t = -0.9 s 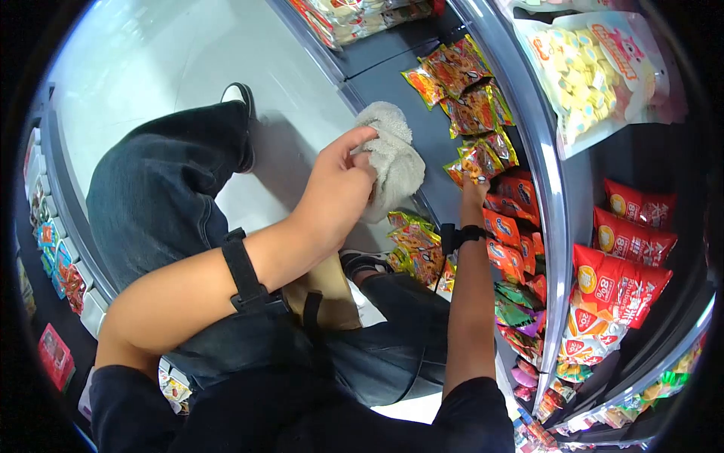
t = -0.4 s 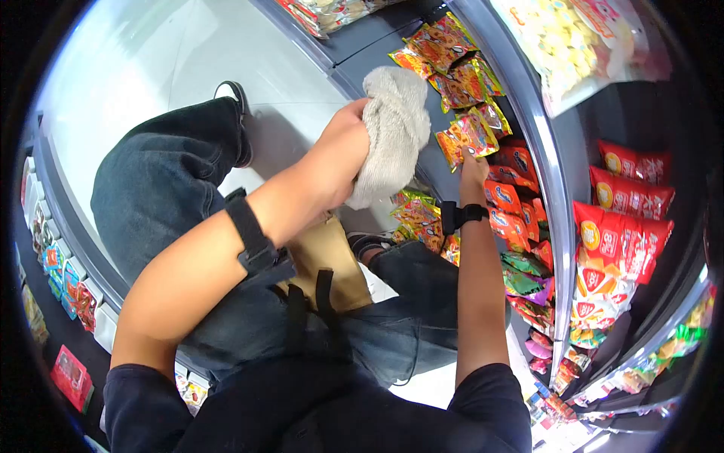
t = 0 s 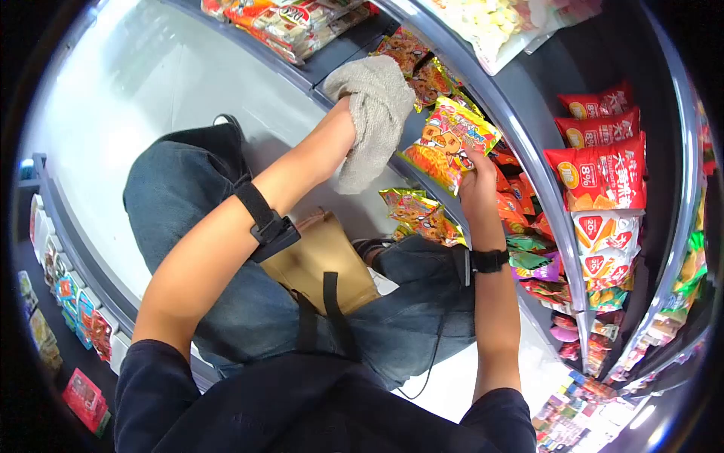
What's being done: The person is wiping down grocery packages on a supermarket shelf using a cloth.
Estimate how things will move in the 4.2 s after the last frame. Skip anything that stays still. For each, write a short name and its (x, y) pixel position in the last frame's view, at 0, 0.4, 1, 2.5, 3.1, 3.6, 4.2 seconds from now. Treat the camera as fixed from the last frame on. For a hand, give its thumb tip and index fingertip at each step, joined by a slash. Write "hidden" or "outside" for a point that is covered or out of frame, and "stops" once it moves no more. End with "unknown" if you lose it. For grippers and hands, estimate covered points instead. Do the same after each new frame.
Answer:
gray wiping cloth: (373, 116) (387, 123) (360, 96) (401, 141) (398, 155) (375, 170) (393, 157)
yellow-orange snack packet: (450, 144) (427, 139) (388, 149) (408, 162) (434, 159) (455, 172) (417, 202)
left hand: (388, 99)/(402, 98) (408, 160)/(418, 125) (385, 129)/(386, 92) (412, 157)/(417, 138) (414, 155)/(417, 158) (381, 134)/(392, 139) (384, 120)/(390, 123)
right hand: (468, 149)/(462, 144) (430, 133)/(419, 126) (393, 135)/(380, 132) (432, 144)/(432, 152) (460, 138)/(452, 131) (480, 166)/(478, 171) (424, 210)/(430, 202)

